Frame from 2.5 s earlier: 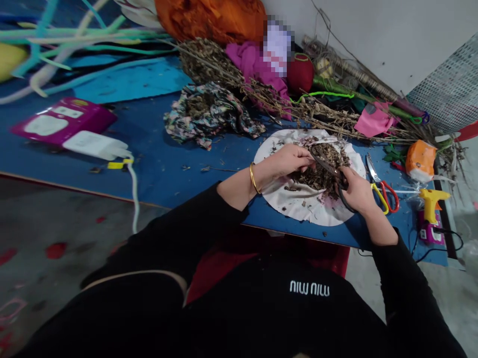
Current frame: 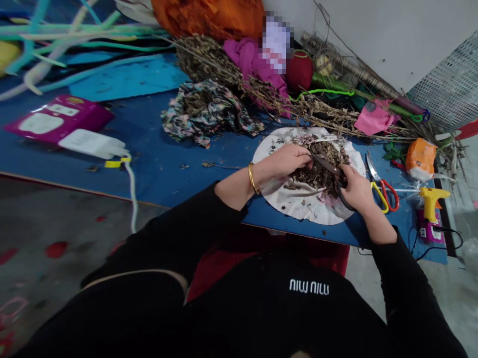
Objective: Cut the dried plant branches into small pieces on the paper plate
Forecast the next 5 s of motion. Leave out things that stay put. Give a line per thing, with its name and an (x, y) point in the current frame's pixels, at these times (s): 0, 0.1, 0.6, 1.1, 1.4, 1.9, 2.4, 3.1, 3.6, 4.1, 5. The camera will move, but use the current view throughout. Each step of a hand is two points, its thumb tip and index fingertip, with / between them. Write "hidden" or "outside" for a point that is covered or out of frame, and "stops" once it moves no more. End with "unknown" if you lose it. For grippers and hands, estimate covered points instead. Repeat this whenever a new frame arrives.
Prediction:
left hand: (311, 161)/(308, 170) (312, 160)/(309, 170) (314, 165)/(310, 174) (317, 165)/(311, 175) (316, 166)/(310, 174) (315, 167)/(311, 175) (318, 171)/(316, 174) (312, 165)/(310, 174) stops

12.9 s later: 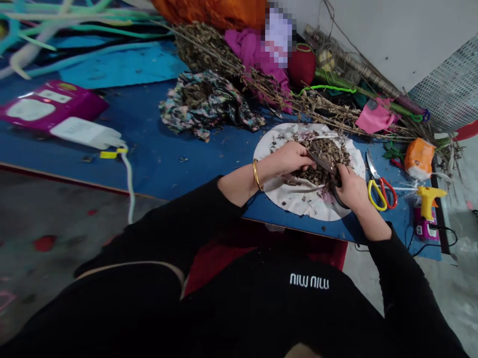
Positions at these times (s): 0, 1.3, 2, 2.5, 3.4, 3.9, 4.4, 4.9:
black-handled scissors: (332, 169) (333, 170) (334, 169) (333, 170) (338, 172) (335, 184) stops
thin dried branch: (305, 156) (307, 153) (307, 156) (307, 157) (310, 153) (312, 155) (318, 163) (314, 158)
left hand: (314, 162)/(312, 170) (313, 159)/(313, 165) (311, 160)/(311, 170) (314, 163)/(313, 172) (316, 159)/(316, 161) (314, 159)/(318, 162) (316, 166)/(315, 168) (315, 162)/(313, 163)
right hand: (335, 180)/(335, 167) (337, 182)/(334, 167) (338, 180)/(335, 169) (337, 181)/(335, 170) (337, 178)/(344, 163) (338, 180)/(340, 166) (323, 165)/(325, 170) (440, 134)/(437, 134)

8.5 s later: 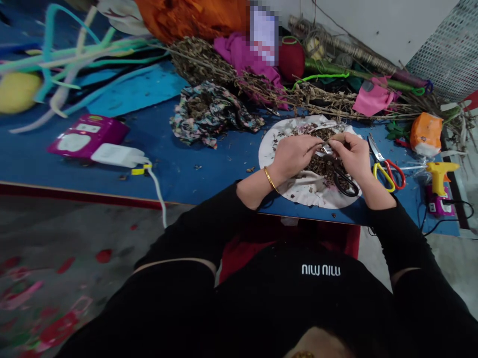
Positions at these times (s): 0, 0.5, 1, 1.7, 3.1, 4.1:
black-handled scissors: (338, 170) (336, 162) (343, 160) (351, 146) (337, 157) (337, 156)
thin dried branch: (325, 142) (307, 131) (308, 134) (309, 136) (312, 150) (311, 150)
left hand: (319, 144)/(321, 149) (308, 131)/(314, 139) (310, 132)/(315, 141) (314, 137)/(313, 149) (315, 150)/(310, 162) (317, 151)/(317, 161)
right hand: (332, 141)/(331, 142) (345, 179)/(346, 153) (347, 170)/(346, 149) (340, 153)/(347, 134) (341, 165)/(337, 158) (341, 167)/(337, 156)

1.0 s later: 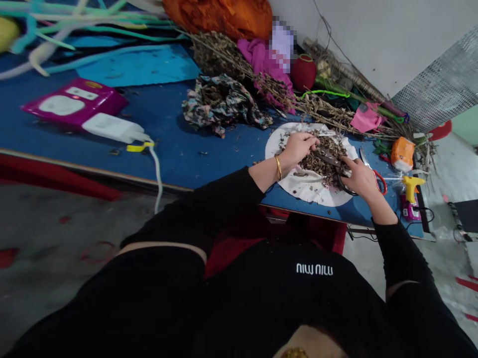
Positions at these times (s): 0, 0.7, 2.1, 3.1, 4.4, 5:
black-handled scissors: (340, 166) (351, 153) (337, 161) stops
thin dried branch: (312, 140) (313, 142) (314, 154) (313, 154) (313, 153) (314, 150)
left hand: (313, 139)/(318, 146) (317, 143)/(315, 153) (316, 155)/(312, 164) (318, 156)/(316, 165) (318, 155)/(314, 164) (320, 152)/(317, 160)
right hand: (341, 176)/(341, 158) (339, 160)/(344, 145) (335, 171)/(332, 165) (336, 172)/(332, 162) (334, 171)/(331, 166) (335, 172)/(333, 162)

